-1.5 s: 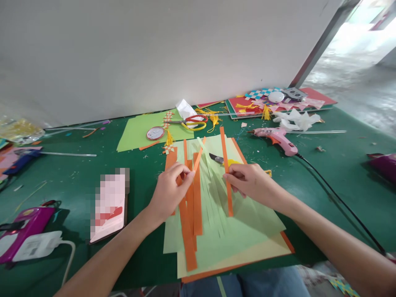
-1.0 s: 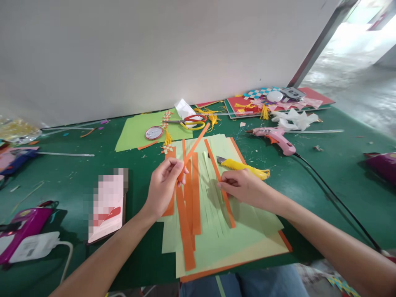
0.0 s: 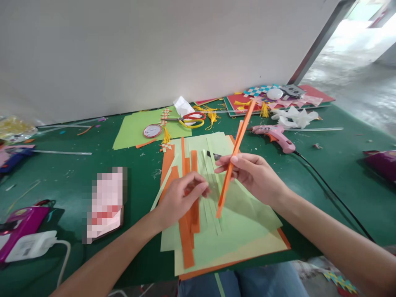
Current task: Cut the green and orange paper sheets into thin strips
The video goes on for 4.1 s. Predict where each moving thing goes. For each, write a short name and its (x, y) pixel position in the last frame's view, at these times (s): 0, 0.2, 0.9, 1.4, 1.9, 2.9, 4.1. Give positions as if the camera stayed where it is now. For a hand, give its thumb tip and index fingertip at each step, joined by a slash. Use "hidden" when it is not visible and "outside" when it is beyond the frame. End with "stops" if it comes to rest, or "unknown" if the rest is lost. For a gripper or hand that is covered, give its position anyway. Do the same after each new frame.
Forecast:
thin orange paper strip: (235, 155) (245, 173) (233, 171) (227, 173) (232, 171) (228, 161) (189, 165)
thin orange paper strip: (233, 163) (235, 153) (231, 173) (229, 169) (233, 166) (231, 157) (185, 167)
left hand: (207, 185)/(206, 190) (207, 199)/(213, 195) (214, 215)/(217, 204) (215, 207)/(218, 200) (216, 207)/(224, 194) (216, 203)/(218, 202) (216, 205)/(217, 206)
right hand: (231, 159)/(222, 162) (232, 154)/(225, 161) (223, 165)/(229, 181) (219, 170)/(221, 180) (224, 165)/(227, 178) (225, 157)/(220, 164) (189, 163)/(186, 167)

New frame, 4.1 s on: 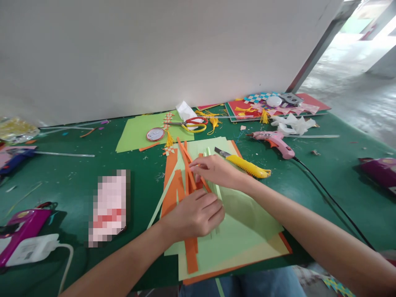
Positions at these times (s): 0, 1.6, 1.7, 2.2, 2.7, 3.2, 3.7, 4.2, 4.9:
thin light green paper strip: (215, 179) (213, 175) (213, 174) (209, 169) (208, 172) (203, 169) (203, 169) (216, 141) (199, 202)
thin light green paper strip: (204, 175) (204, 175) (204, 175) (204, 175) (204, 175) (204, 175) (204, 175) (204, 175) (190, 179)
left hand: (220, 209)/(220, 210) (216, 203)/(220, 203) (216, 203)/(219, 202) (212, 196)/(216, 194) (212, 198)/(217, 194) (209, 197)/(216, 194) (210, 195)/(217, 191) (210, 194)/(217, 181) (214, 194)/(208, 208)

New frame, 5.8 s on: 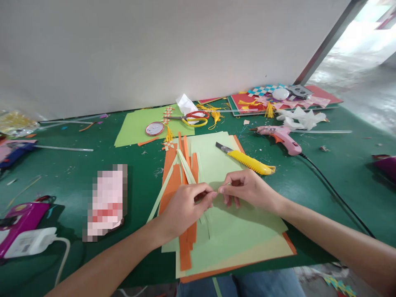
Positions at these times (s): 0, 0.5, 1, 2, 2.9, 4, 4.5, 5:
thin orange paper strip: (188, 162) (188, 162) (188, 162) (188, 162) (188, 162) (188, 162) (192, 166) (203, 166)
thin orange paper strip: (183, 165) (183, 165) (183, 165) (183, 165) (183, 165) (183, 165) (189, 165) (200, 166)
thin light green paper strip: (198, 199) (199, 198) (196, 201) (196, 205) (191, 212) (248, 125) (222, 163) (223, 164)
thin light green paper strip: (189, 175) (189, 175) (189, 175) (189, 174) (190, 175) (189, 174) (196, 189) (209, 190)
left hand: (217, 194)/(214, 204) (215, 193)/(215, 205) (218, 193)/(216, 204) (218, 196)/(215, 209) (218, 193)/(215, 206) (206, 183)/(206, 191) (193, 172)/(198, 161) (203, 182)/(210, 173)
right hand: (217, 192)/(226, 198) (218, 193)/(222, 198) (219, 189)/(227, 195) (225, 194)/(225, 194) (221, 187)/(229, 193) (286, 138)/(293, 143) (239, 179)/(249, 189) (236, 180)/(245, 189)

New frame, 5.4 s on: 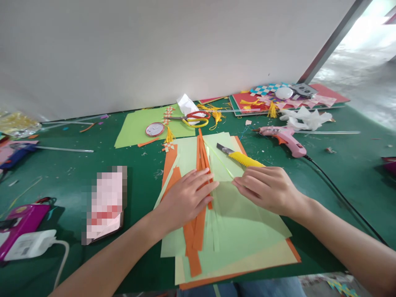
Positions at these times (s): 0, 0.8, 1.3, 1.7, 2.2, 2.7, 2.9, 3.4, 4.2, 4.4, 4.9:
thin orange paper strip: (206, 169) (200, 164) (191, 164) stops
thin orange paper strip: (199, 166) (196, 166) (187, 166) stops
thin light green paper strip: (224, 166) (224, 166) (225, 166) (224, 168) (222, 167) (216, 166) (213, 166) (212, 166) stops
left hand: (212, 197)/(217, 184) (203, 188)/(207, 183) (197, 184)/(201, 182) (195, 186)/(208, 180) (198, 183)/(204, 177) (212, 198)/(215, 184) (212, 197)/(214, 183) (215, 202)/(223, 195) (217, 203)/(227, 198) stops
right hand: (238, 182)/(248, 193) (238, 182)/(245, 190) (238, 181)/(245, 190) (236, 184)/(241, 192) (236, 185)/(238, 193) (231, 191)/(236, 196) (226, 200)/(230, 196) (225, 196)/(221, 189) (232, 187)/(221, 188) (228, 185)/(217, 183) (219, 163)/(212, 164)

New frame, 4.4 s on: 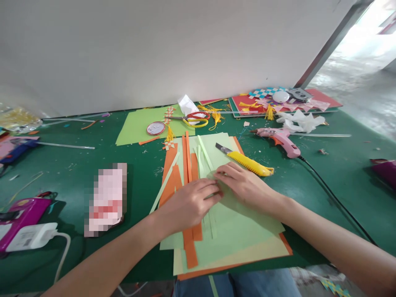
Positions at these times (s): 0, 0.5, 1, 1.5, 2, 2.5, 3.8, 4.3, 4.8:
yellow utility knife: (245, 162) (245, 162) (243, 160) (241, 159) (255, 205) (253, 206) (247, 212) (250, 202) (252, 208)
left hand: (213, 199)/(224, 196) (212, 199)/(223, 195) (211, 201)/(223, 196) (205, 193)/(216, 191) (204, 193)/(217, 192) (205, 193)/(217, 192) (204, 194)/(217, 192) (206, 197)/(218, 194) (214, 195)/(218, 194)
right hand: (225, 183)/(215, 181) (217, 161)/(210, 163) (210, 139)/(204, 141) (236, 160)/(233, 154) (263, 214)/(245, 203) (258, 215)/(242, 203) (255, 224)/(242, 214) (260, 212)/(244, 203) unknown

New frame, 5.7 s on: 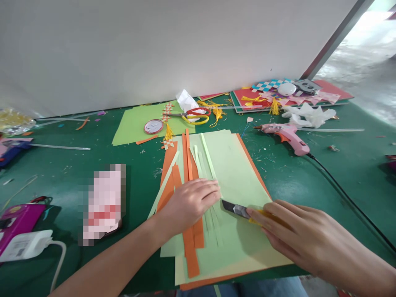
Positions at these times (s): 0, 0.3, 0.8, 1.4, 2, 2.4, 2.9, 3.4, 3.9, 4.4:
thin light green paper strip: (211, 165) (211, 165) (211, 165) (211, 165) (208, 166) (206, 166) (206, 167) (206, 167) (218, 170) (219, 171)
yellow utility knife: (259, 215) (255, 211) (252, 212) (251, 210) (251, 207) (251, 206) (251, 204) (257, 202) (270, 216) (274, 217)
left hand: (215, 198)/(221, 196) (215, 199)/(221, 196) (213, 200)/(220, 197) (214, 200)/(220, 198) (213, 200)/(220, 198) (212, 200)/(221, 197) (212, 201)/(221, 196) (211, 200)/(220, 198) (207, 202)/(222, 209) (206, 203)/(219, 207)
right hand: (268, 228)/(252, 218) (263, 221)/(246, 210) (260, 224)/(243, 213) (260, 220)/(245, 210) (259, 214)/(243, 202) (258, 213)/(243, 202) (258, 212)/(242, 200) (265, 211)/(250, 199) (280, 228)/(260, 214) (283, 231)/(263, 217)

